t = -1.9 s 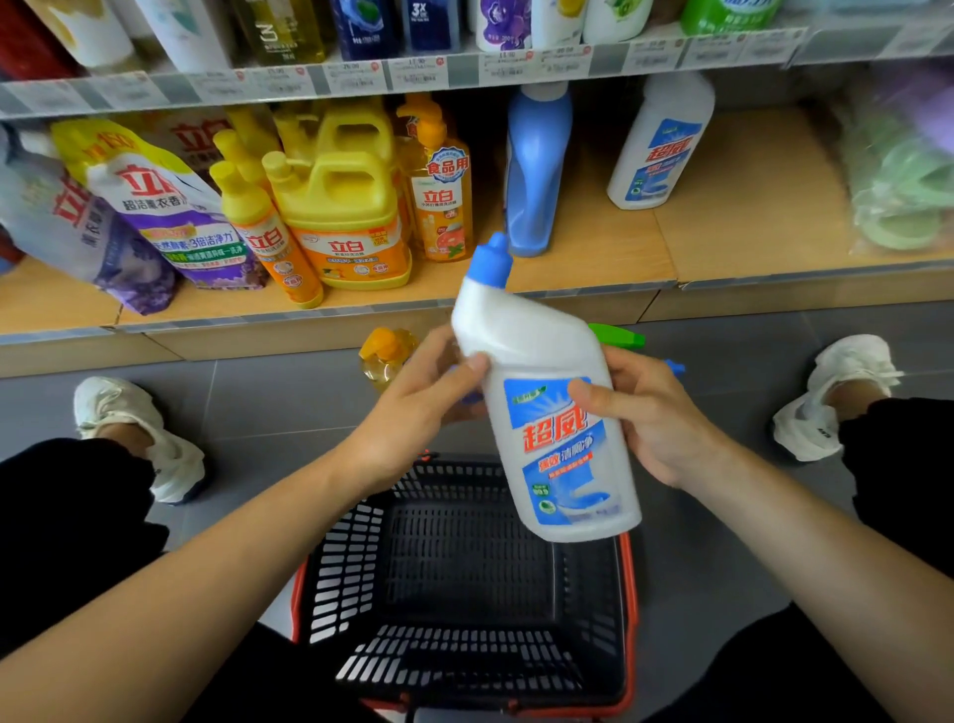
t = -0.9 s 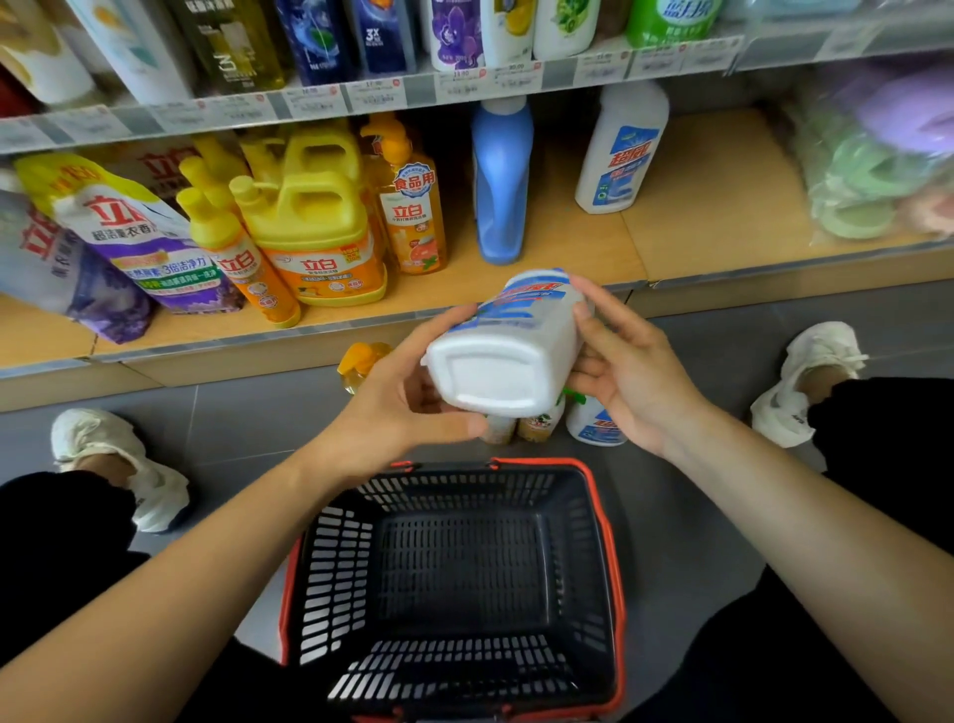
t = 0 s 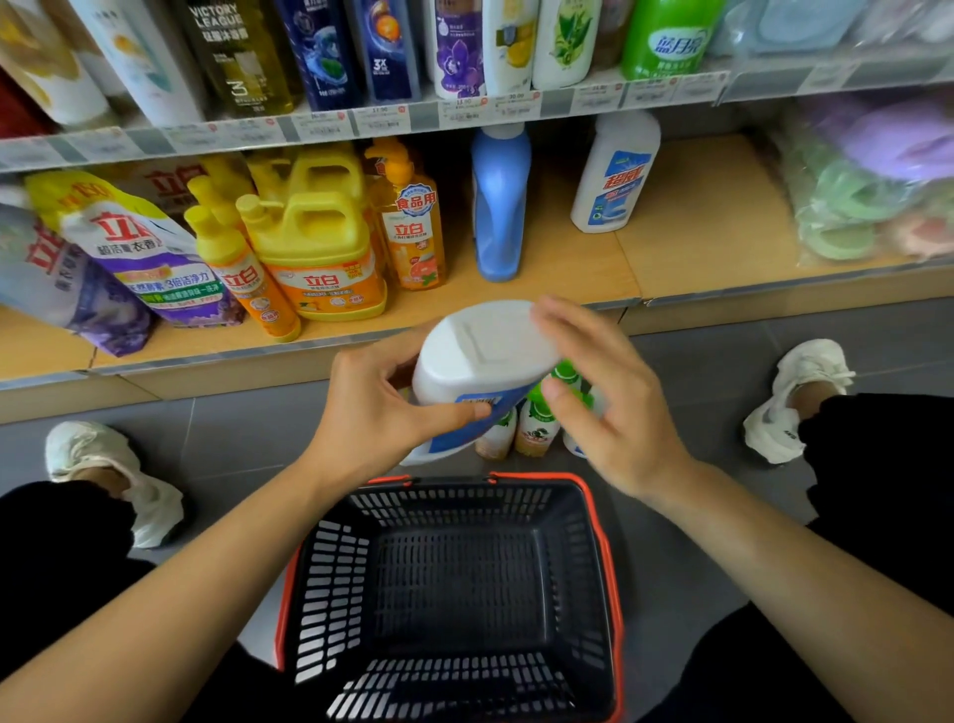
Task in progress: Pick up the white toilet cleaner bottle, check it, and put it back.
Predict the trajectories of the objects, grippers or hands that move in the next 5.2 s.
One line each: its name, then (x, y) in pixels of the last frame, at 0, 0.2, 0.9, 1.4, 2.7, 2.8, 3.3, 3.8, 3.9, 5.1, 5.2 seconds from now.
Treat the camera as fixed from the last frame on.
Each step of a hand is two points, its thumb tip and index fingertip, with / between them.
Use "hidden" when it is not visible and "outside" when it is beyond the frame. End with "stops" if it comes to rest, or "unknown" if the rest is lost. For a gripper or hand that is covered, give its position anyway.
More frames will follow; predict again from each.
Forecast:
white toilet cleaner bottle with blue cap: (480, 373) (471, 372) (478, 396) (440, 357) (425, 401) (423, 413) (427, 447) (446, 423) stops
white toilet cleaner bottle with blue cap: (616, 171) (616, 171) (616, 171) (616, 171) (616, 171) (616, 171) (616, 171) (616, 171) (616, 171) (597, 183) (594, 191)
left hand: (479, 404)/(461, 327) (489, 407)/(471, 324) (490, 426)/(482, 355) (425, 340)/(409, 305) (376, 439)/(385, 451) (377, 459)/(382, 457) (380, 488)/(382, 479) (465, 370)/(451, 359) (485, 365)/(463, 344) (525, 341)/(506, 305) (523, 343)/(506, 304)
right hand: (542, 374)/(535, 316) (520, 384)/(505, 334) (530, 392)/(544, 341) (508, 470)/(512, 404) (440, 346)/(440, 334) (413, 371)/(418, 360) (412, 436)/(415, 412) (528, 350)/(528, 332) (552, 305)/(555, 289) (572, 217)/(603, 191) (573, 233)/(603, 202)

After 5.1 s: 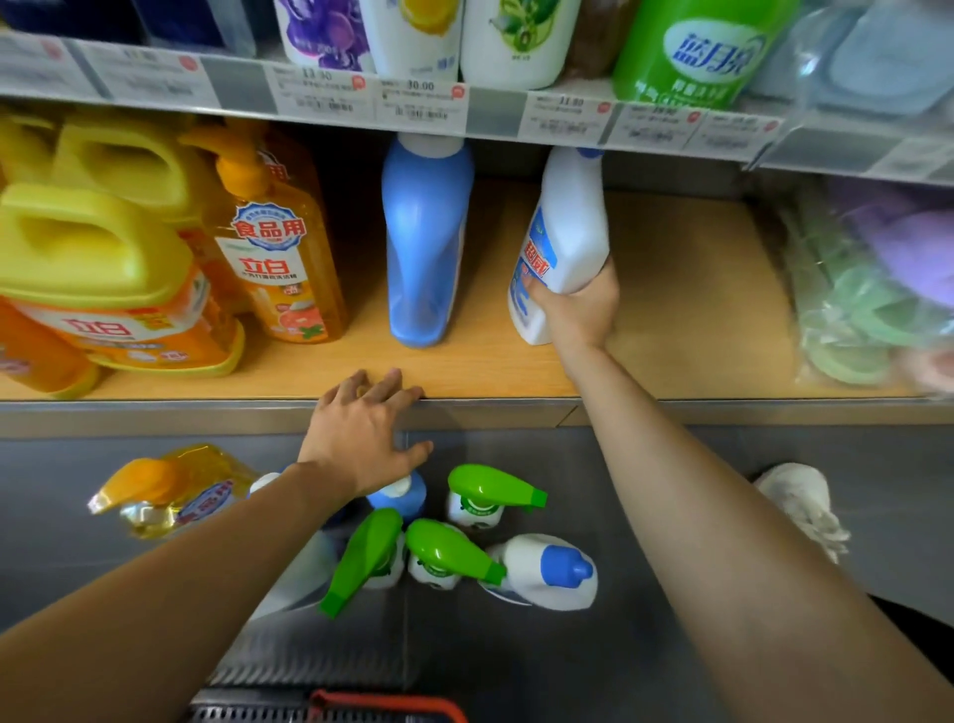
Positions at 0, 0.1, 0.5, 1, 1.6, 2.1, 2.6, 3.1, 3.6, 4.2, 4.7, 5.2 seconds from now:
white toilet cleaner bottle with blue cap: (562, 241) (556, 253) (519, 323) outside outside outside outside outside outside outside outside outside
left hand: (432, 445)/(418, 384) (429, 448)/(418, 382) (405, 415)/(399, 360) outside/(57, 358) outside outside outside outside outside outside outside outside
right hand: (523, 280)/(571, 251) (522, 302)/(568, 267) (524, 391)/(552, 321) outside/(321, 562) outside outside outside outside outside outside/(240, 698) outside/(242, 652) outside/(283, 642)

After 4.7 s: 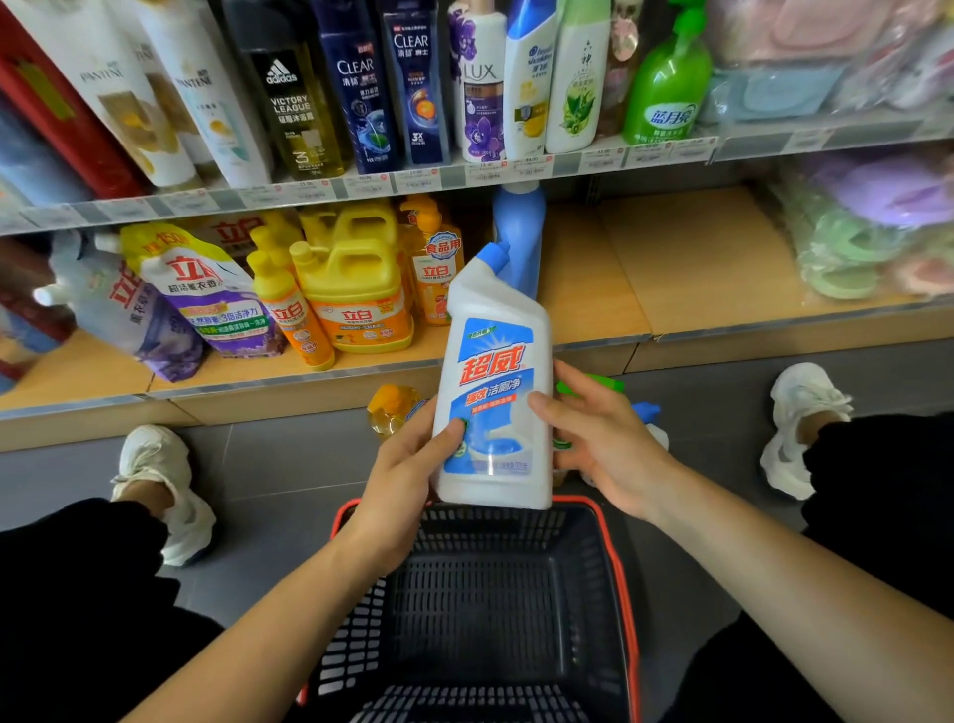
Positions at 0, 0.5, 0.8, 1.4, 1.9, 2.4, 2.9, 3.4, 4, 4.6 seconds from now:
white toilet cleaner bottle with blue cap: (495, 388) (515, 373) (504, 411) (474, 444) (481, 454) (485, 470) (504, 454) (502, 444) (532, 397) (516, 338)
left hand: (464, 418)/(476, 398) (497, 487)/(488, 381) (512, 478)/(489, 388) (497, 485)/(466, 406) (486, 460)/(468, 395) (476, 417)/(471, 412) (485, 462)/(485, 439) (455, 433)/(455, 396) (496, 488)/(492, 451) (443, 365)/(423, 341)
right hand: (528, 402)/(522, 364) (549, 378)/(535, 361) (541, 376)/(518, 384) (516, 418)/(498, 386) (503, 490)/(493, 379) (481, 507)/(481, 415) (496, 486)/(504, 415) (509, 470)/(514, 393) (556, 391)/(566, 346) (579, 350)/(586, 319)

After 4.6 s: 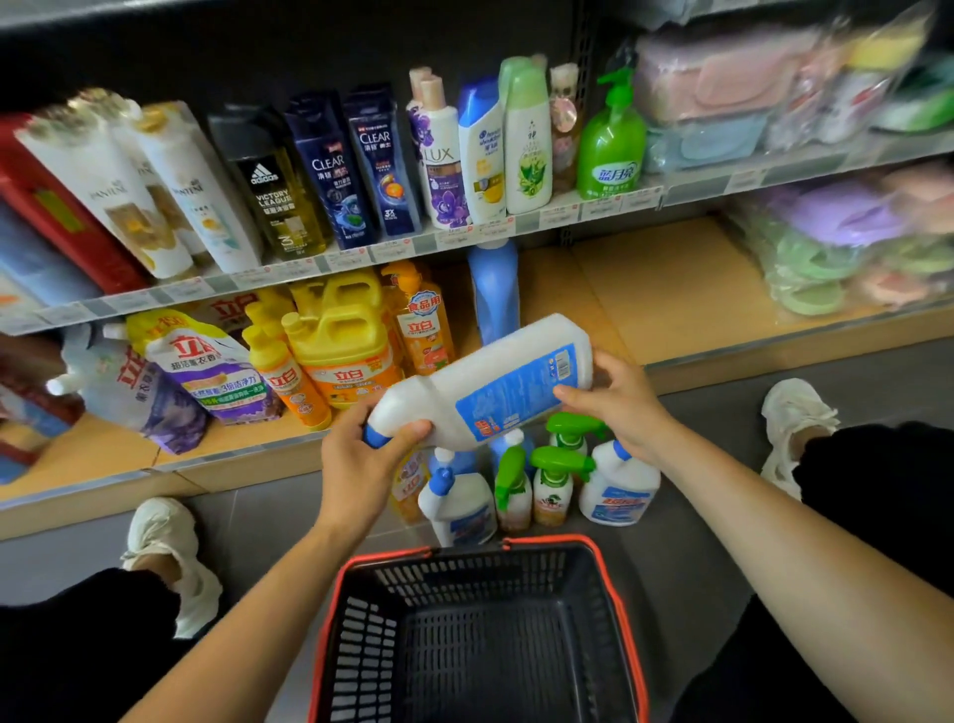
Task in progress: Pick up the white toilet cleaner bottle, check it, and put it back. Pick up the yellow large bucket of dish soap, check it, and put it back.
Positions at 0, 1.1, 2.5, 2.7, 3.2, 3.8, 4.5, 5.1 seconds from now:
white toilet cleaner bottle with blue cap: (492, 388) (469, 401) (472, 413) stops
orange dish soap pump bottle: (422, 322) (422, 322) (417, 322) (416, 324) (416, 341) (430, 428) (462, 454) (449, 484)
left hand: (423, 422)/(403, 400) (467, 381)/(458, 351) (391, 439)/(395, 433) (376, 419)/(378, 414) (371, 405)/(366, 398) (440, 464)/(422, 412) (453, 496)/(433, 427) (463, 504)/(448, 471)
right hand: (554, 393)/(558, 362) (567, 458)/(571, 418) (407, 337)/(424, 281) (407, 344)/(426, 290) (409, 354)/(421, 315) (445, 415)/(444, 377) (513, 445)/(499, 425) (489, 392)/(505, 402)

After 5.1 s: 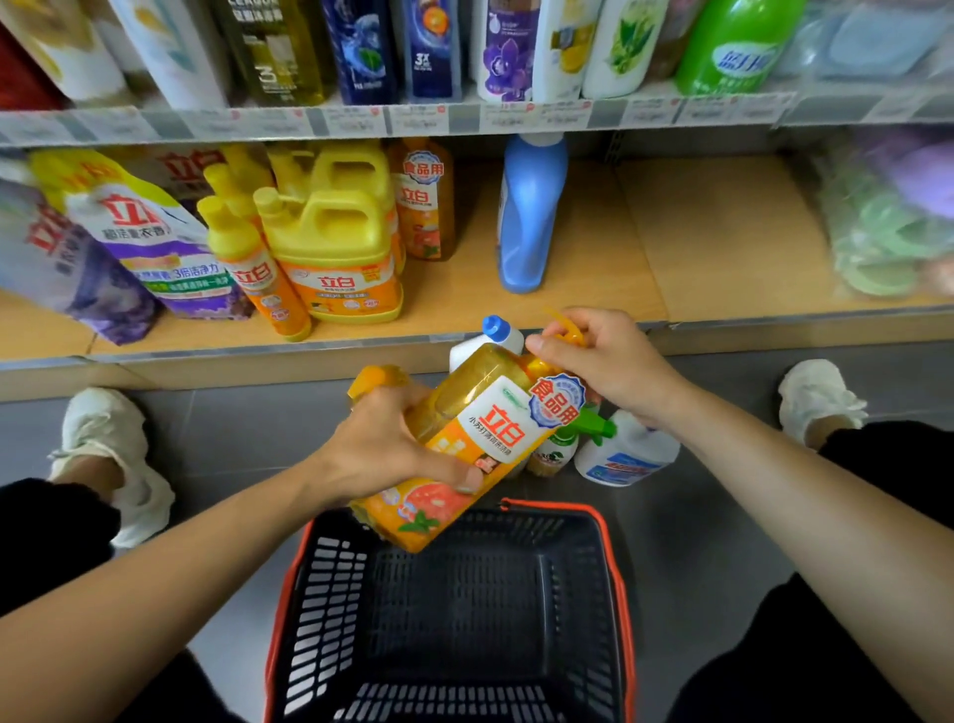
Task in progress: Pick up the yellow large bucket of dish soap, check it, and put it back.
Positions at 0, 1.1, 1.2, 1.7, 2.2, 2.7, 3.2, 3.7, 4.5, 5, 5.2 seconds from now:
orange dish soap pump bottle: (459, 444) (480, 405) (477, 406) (475, 403) (479, 370) (563, 277) (594, 275) (533, 258) (565, 313) (559, 343) (557, 359)
left hand: (481, 480)/(460, 429) (487, 461)/(437, 377) (484, 462)/(433, 378) (484, 460)/(436, 365) (501, 402)/(475, 370) (502, 291)/(527, 278) (548, 327)/(540, 245) (502, 301)/(512, 271) (520, 332)/(527, 313) (509, 356)/(545, 286) (510, 367)/(562, 318)
right hand: (528, 339)/(543, 354) (558, 319)/(558, 337) (560, 318)/(557, 340) (557, 325)/(542, 314) (544, 312)/(553, 287) (562, 319)/(553, 281) (588, 297)/(568, 278) (570, 341)/(590, 246) (555, 372)/(581, 254) (545, 368)/(562, 265) (539, 370)/(551, 271)

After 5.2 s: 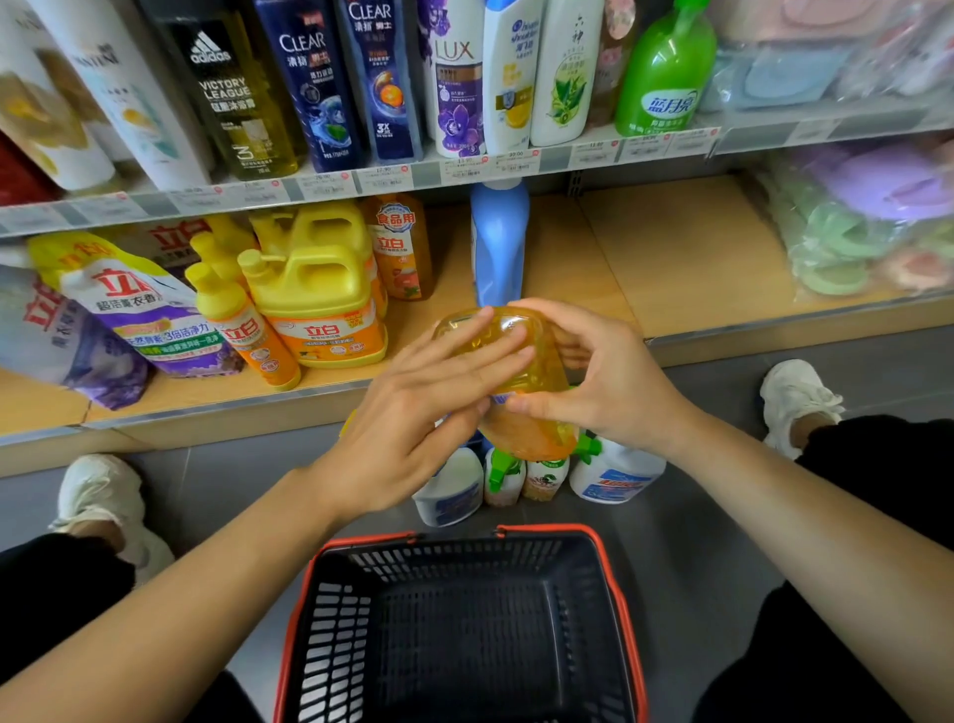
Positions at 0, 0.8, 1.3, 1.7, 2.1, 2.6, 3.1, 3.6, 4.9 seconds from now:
white toilet cleaner bottle with blue cap: (458, 397) (458, 397) (458, 397) (458, 397) (458, 397) (450, 382) (474, 380) (501, 385) (487, 384)
orange dish soap pump bottle: (519, 385) (519, 356) (552, 326) (538, 327) (483, 335) (377, 346) (417, 358) (434, 399) (409, 398)
left hand: (482, 396)/(524, 347) (476, 423)/(462, 358) (474, 444)/(473, 415) (424, 373)/(434, 376) (383, 301)/(402, 290) (351, 286)/(362, 284) (397, 310)/(408, 305) (427, 394)/(428, 383) (400, 410)/(390, 400)
right hand: (510, 396)/(513, 304) (552, 318)/(553, 261) (615, 262)/(618, 247) (616, 306)/(606, 289) (549, 343)/(540, 371) (479, 395)/(470, 359) (503, 364)/(490, 340) (522, 368)/(511, 348) (401, 285)/(425, 249)

